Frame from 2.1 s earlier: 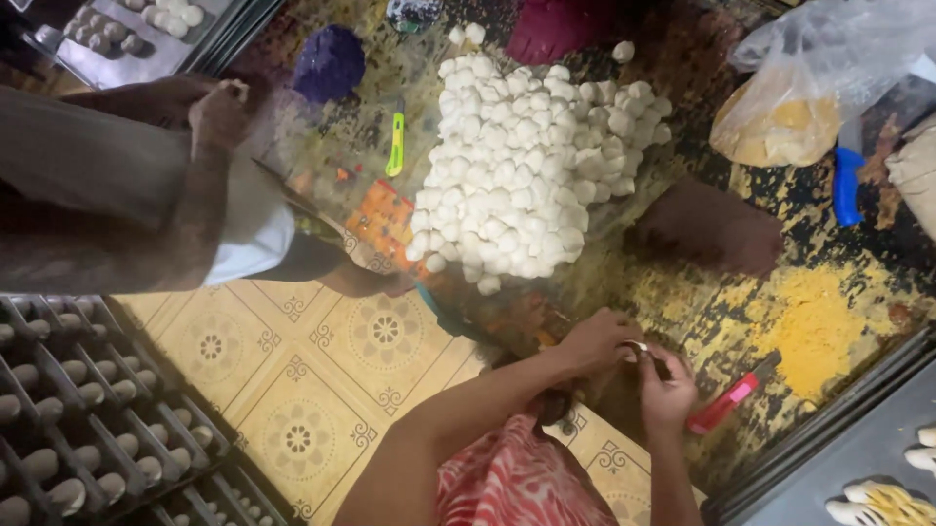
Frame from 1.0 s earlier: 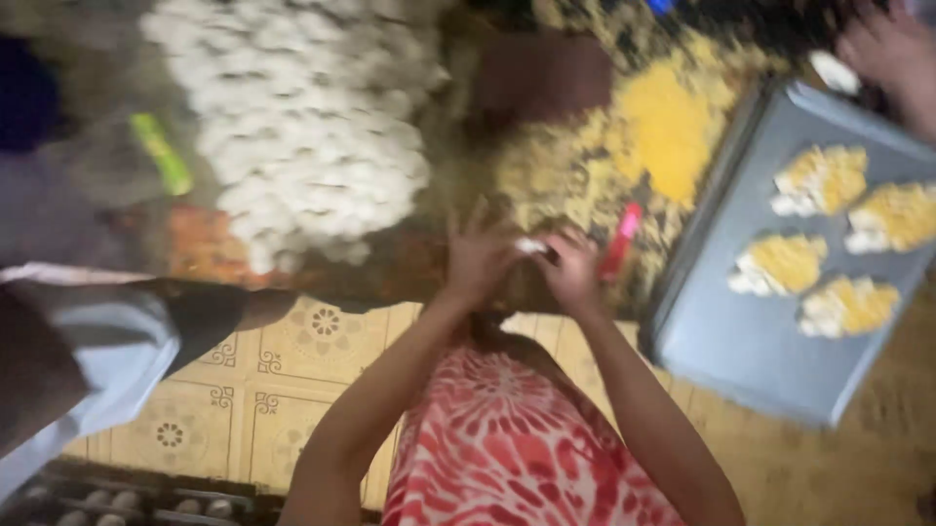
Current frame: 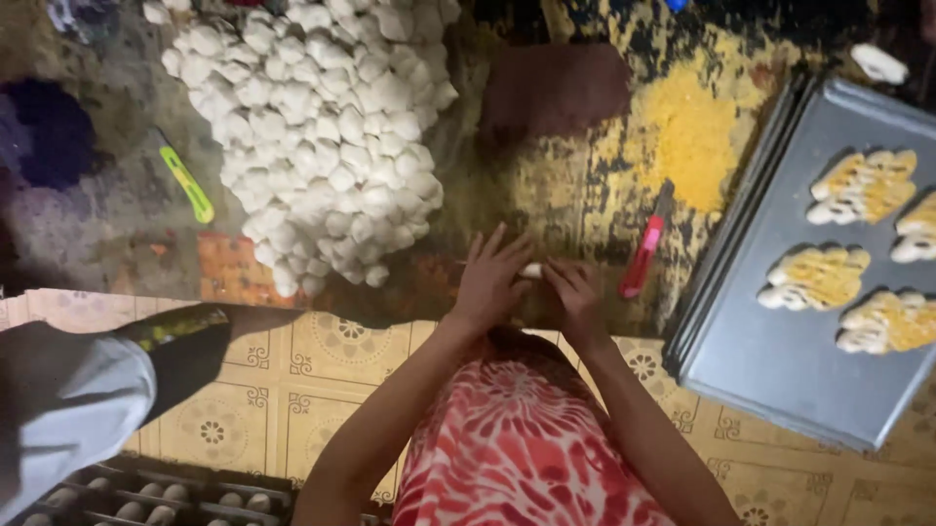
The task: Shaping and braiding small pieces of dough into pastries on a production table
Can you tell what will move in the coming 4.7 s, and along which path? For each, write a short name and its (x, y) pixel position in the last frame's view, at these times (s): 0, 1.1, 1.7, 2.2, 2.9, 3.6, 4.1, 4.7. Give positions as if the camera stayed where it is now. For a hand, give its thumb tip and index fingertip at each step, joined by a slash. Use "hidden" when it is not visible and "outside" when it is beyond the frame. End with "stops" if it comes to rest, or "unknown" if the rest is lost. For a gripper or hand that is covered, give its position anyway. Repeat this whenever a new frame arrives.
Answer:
small white dough piece: (531, 270) (517, 202) stops
small white dough piece: hidden (503, 273) (533, 253) (535, 257) (538, 262) (532, 264) (547, 223) (542, 206)
left hand: (529, 273)/(534, 250) (512, 273)/(509, 261) (531, 262)/(528, 247) (529, 269)/(527, 257) (524, 281)/(520, 264) (525, 278)/(529, 257) (474, 263)/(473, 241) (439, 187)/(436, 174)
right hand: (539, 281)/(542, 262) (581, 143)/(585, 138) (540, 287)/(537, 268) (524, 274)/(534, 265) (531, 276)/(538, 264) (535, 277)/(542, 265) (547, 235)/(553, 239) (602, 160)/(604, 156)

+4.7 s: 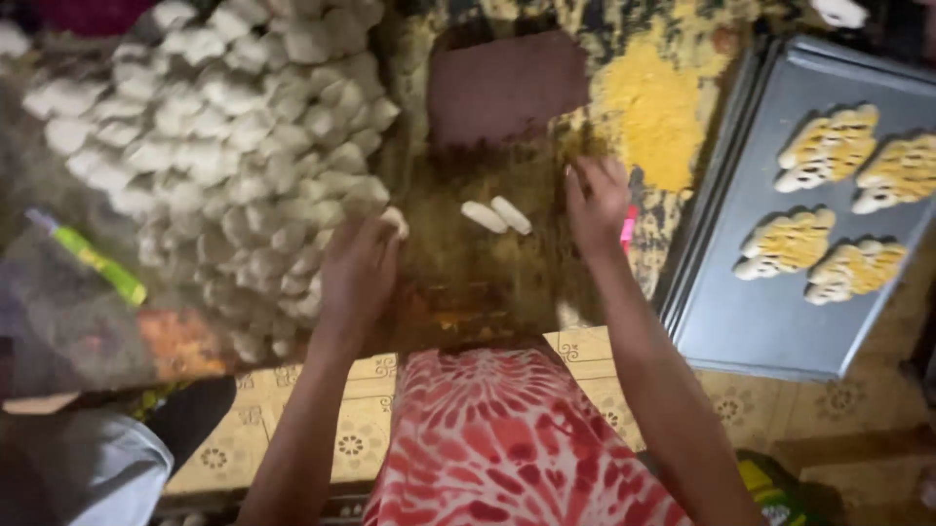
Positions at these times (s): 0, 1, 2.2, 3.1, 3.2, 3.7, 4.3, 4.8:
small white dough piece: (393, 222) (506, 263) (504, 287) (502, 288) (500, 281) (494, 237) stops
small white dough piece: hidden hidden hidden hidden hidden hidden (463, 298) (509, 298)
left hand: (400, 233)/(394, 221) (521, 290)/(509, 270) (510, 304)/(506, 283) (504, 308)/(504, 293) (501, 304)/(500, 287) (405, 238)/(394, 218) (471, 301)/(470, 289) (510, 292)/(509, 280)
right hand: (568, 164)/(570, 160) (520, 310)/(514, 291) (518, 295)/(520, 284) (515, 306)/(514, 287) (508, 306)/(506, 291) (517, 253)/(522, 240) (578, 103)/(579, 94) (525, 304)/(520, 287)

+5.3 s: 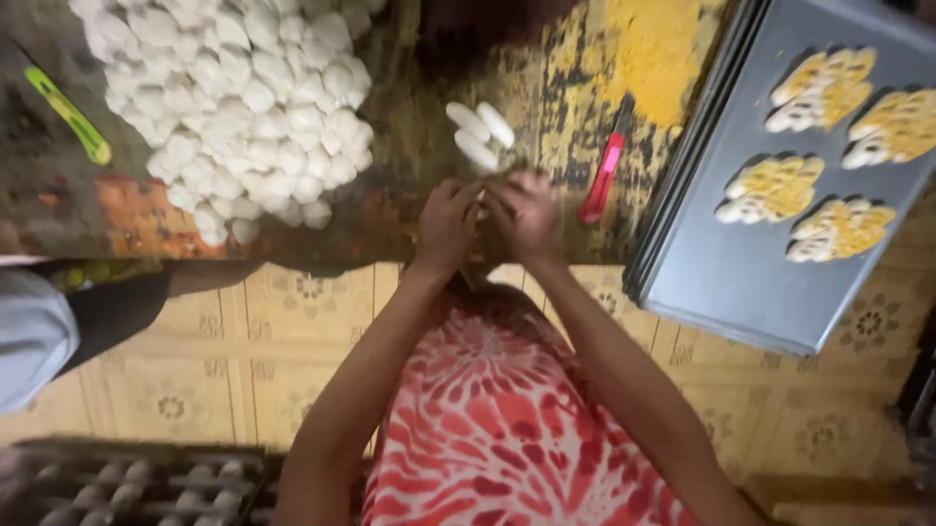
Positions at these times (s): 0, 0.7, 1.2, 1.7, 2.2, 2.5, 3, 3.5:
small white dough piece: (481, 202) (482, 209) (485, 211) (487, 225) (495, 144) stops
left hand: (474, 205)/(474, 178) (477, 215)/(480, 194) (484, 227)/(481, 211) (488, 226)/(488, 208) (474, 169)/(480, 153) (368, 121)/(367, 104) (390, 156)/(400, 121) (394, 165)/(386, 147)
right hand: (490, 200)/(488, 188) (487, 215)/(500, 214) (501, 236)/(500, 222) (500, 226)/(498, 209) (501, 157)/(506, 152) (515, 161)/(523, 151) (504, 28)/(519, 23) (431, 159)/(434, 131)

